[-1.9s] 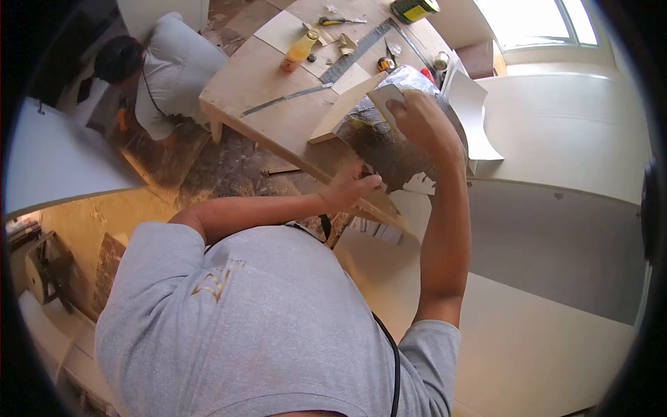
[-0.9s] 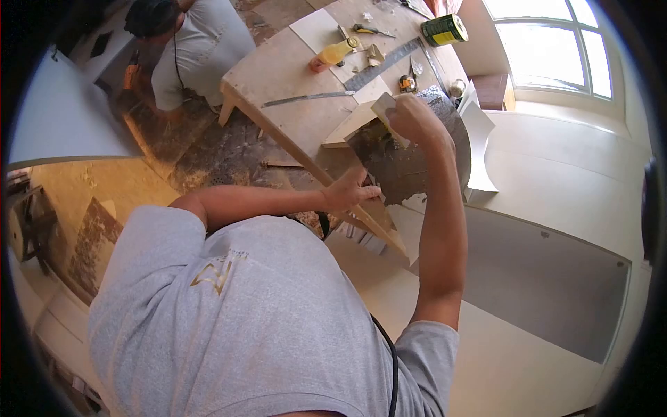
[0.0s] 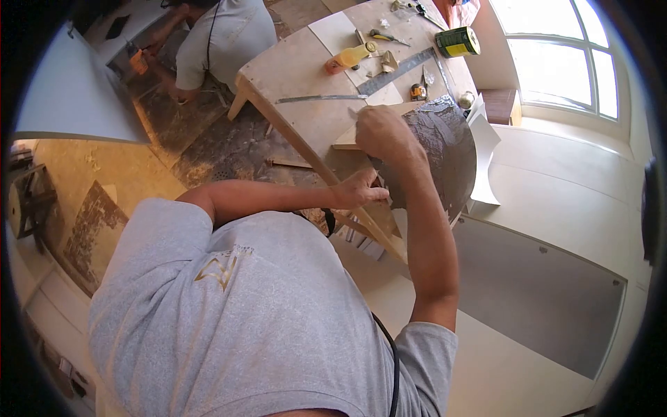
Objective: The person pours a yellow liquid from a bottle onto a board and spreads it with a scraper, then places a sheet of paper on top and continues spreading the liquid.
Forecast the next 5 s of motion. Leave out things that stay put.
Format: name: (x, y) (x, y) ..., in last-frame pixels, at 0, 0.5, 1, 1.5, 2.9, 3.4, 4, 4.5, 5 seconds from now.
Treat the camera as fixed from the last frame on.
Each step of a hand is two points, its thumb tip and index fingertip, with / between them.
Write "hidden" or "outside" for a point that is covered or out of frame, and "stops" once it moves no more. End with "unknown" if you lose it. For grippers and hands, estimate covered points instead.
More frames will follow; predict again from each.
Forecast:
flat white scraper card: (355, 116) (429, 128) (392, 137) (434, 142) (361, 94) (387, 99) (400, 132) (397, 96) (370, 90)
curved brown laminate sheet: (427, 158) (422, 171) (433, 166) (421, 167) (428, 160) (420, 167) (421, 168) (420, 163) (419, 161)
left hand: (390, 191)/(394, 182) (390, 194)/(385, 196) (392, 186)/(392, 180) (389, 191)/(384, 193) (385, 189)/(385, 185) (388, 190)/(385, 187) (390, 186)/(394, 169) (388, 187)/(386, 179) (390, 187)/(384, 185)
right hand: (364, 127)/(367, 128) (438, 123)/(440, 124) (404, 152)/(400, 143) (441, 140)/(443, 141) (367, 106)/(370, 106) (390, 92)/(399, 92) (404, 126)/(410, 130) (399, 106)/(406, 104) (383, 95)/(385, 96)

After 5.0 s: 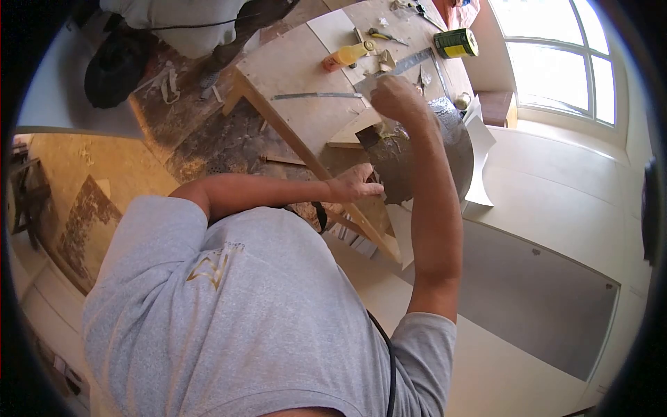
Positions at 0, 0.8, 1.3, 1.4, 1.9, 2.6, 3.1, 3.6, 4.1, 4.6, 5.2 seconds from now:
flat white scraper card: (368, 89) (379, 84) (338, 110) (363, 78) (416, 126) (394, 99) (380, 98) (407, 114) (344, 116) (387, 125) (412, 149)
curved brown laminate sheet: (415, 162) (413, 161) (424, 160) (412, 163) (416, 165) (415, 163) (414, 162) (413, 164) (430, 158) (416, 165) (425, 165)
left hand: (385, 187)/(379, 184) (385, 187)/(377, 182) (385, 187)/(378, 182) (386, 188)/(380, 184) (378, 189)/(384, 173) (383, 186)/(388, 166) (383, 186)/(380, 181) (383, 188)/(390, 172) (387, 185)/(383, 178) (387, 184)/(390, 168) (385, 191)/(386, 183)
right hand: (381, 94)/(382, 95) (388, 90)/(389, 91) (345, 101)/(351, 102) (368, 87)/(380, 89) (417, 119)/(424, 125) (401, 110)/(403, 109) (379, 107)/(388, 105) (415, 114)/(415, 114) (354, 118)/(362, 118) (396, 124)/(399, 119) (427, 162)/(416, 147)

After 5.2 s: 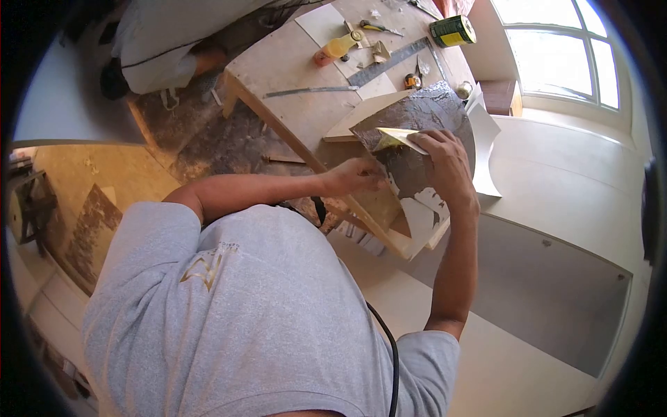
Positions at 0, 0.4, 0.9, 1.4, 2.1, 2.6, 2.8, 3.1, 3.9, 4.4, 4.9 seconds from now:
flat white scraper card: (404, 139) (398, 145) (403, 165) (387, 157) (416, 202) (426, 224) (432, 225) (450, 239) (440, 224) (418, 210) (454, 196)
curved brown laminate sheet: (417, 156) (417, 156) (430, 152) (428, 146) (430, 162) (424, 164) (427, 164) (452, 175) (432, 210) stops
left hand: (381, 185)/(383, 176) (335, 120)/(338, 124) (361, 105)/(369, 115) (361, 110)/(366, 111) (360, 106)/(364, 107) (351, 170)/(351, 175) (394, 236)/(389, 225) (426, 234)/(420, 240) (385, 210)/(386, 198) (385, 209)/(394, 198) (381, 220)/(394, 204)
right hand: (422, 152)/(409, 136) (418, 156)/(406, 145) (421, 180)/(410, 167) (404, 171)/(393, 162) (425, 216)/(422, 201) (424, 239)/(433, 222) (430, 242)/(439, 225) (445, 255)/(457, 240) (444, 231)/(445, 226) (416, 224)/(420, 217) (460, 195)/(461, 188)

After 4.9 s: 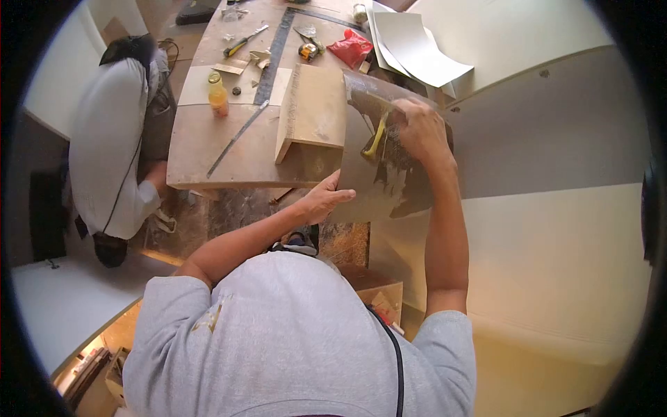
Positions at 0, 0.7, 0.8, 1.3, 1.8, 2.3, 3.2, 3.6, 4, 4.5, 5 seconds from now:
flat white scraper card: (396, 115) (357, 102) (357, 125) (372, 107) (353, 73) (345, 105) (304, 64) (291, 57) (286, 67) (284, 57) (293, 56)
curved brown laminate sheet: (394, 146) (386, 144) (386, 150) (391, 148) (383, 139) (382, 146) (336, 135) (324, 133) stops
left hand: (355, 191)/(360, 166) (349, 193)/(346, 169) (351, 192)/(349, 169) (354, 192)/(351, 170) (351, 196)/(347, 172) (352, 197)/(350, 173) (294, 171)/(293, 147) (292, 166)/(287, 141) (288, 168)/(285, 148) stops
right hand: (399, 108)/(397, 101) (371, 101)/(366, 98) (378, 128)/(369, 124) (388, 112)/(382, 104) (359, 71)/(360, 73) (354, 105)/(354, 105) (308, 61)/(313, 58) (292, 56)/(301, 53) (289, 64)/(294, 62) (291, 55)/(294, 56) (301, 55)/(304, 53)

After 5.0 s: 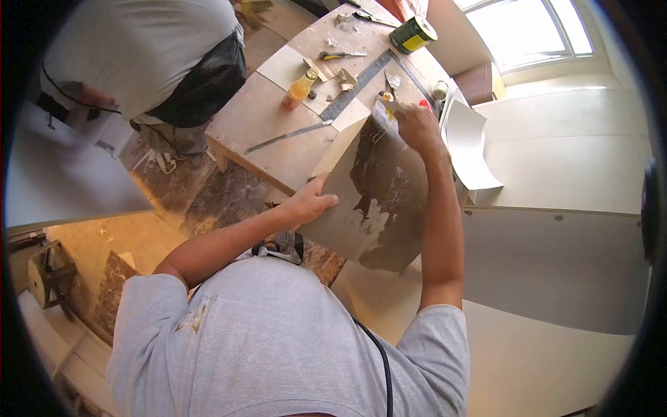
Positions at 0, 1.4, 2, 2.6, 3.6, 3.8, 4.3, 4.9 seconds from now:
flat white scraper card: (391, 106) (387, 100) (367, 146) (367, 141) (392, 159) (376, 200) (428, 159) (449, 168)
left hand: (339, 196)/(339, 174) (339, 197)/(339, 176) (340, 201)/(340, 179) (345, 190)/(341, 170) (341, 185)/(344, 176) (345, 187)/(346, 179) (350, 180)/(349, 171) (346, 189)/(349, 185)
right hand: (399, 111)/(399, 109) (395, 100)/(396, 100) (387, 153)/(380, 147) (380, 152)/(379, 147) (404, 172)/(401, 169) (387, 216)/(381, 204) (434, 171)/(433, 166) (457, 178)/(456, 170)

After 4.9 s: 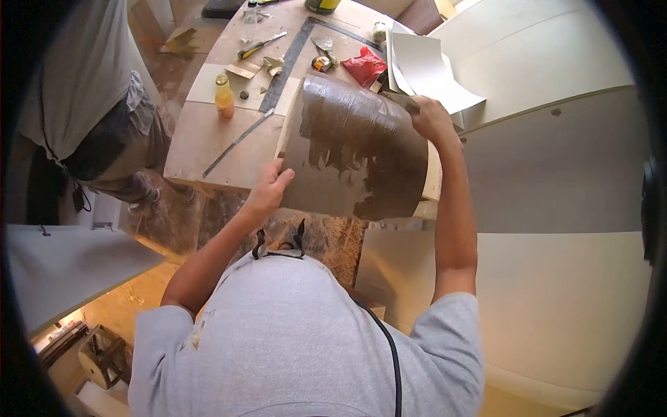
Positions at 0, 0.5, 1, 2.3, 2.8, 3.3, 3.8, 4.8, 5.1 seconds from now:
flat white scraper card: (399, 100) (368, 129) (404, 178) (416, 157) (446, 166) (426, 171) (417, 167) (414, 162) (413, 160)
bottle of yellow glue: (224, 96) (224, 96) (224, 96) (226, 91) (328, 112) (339, 125) (342, 125) (339, 119) (340, 116)
left hand: (291, 170)/(296, 164) (282, 181)/(289, 173) (288, 178)/(297, 172) (239, 102)/(221, 93) (308, 101)/(325, 86) (321, 106)/(340, 98) (322, 109)/(340, 99) (316, 106)/(333, 94) (310, 105)/(332, 91)
right hand: (413, 107)/(409, 99) (390, 136)/(384, 132) (418, 195)/(415, 179) (426, 171)/(425, 158) (452, 181)/(454, 168) (431, 183)/(434, 170) (422, 181)/(424, 169) unknown

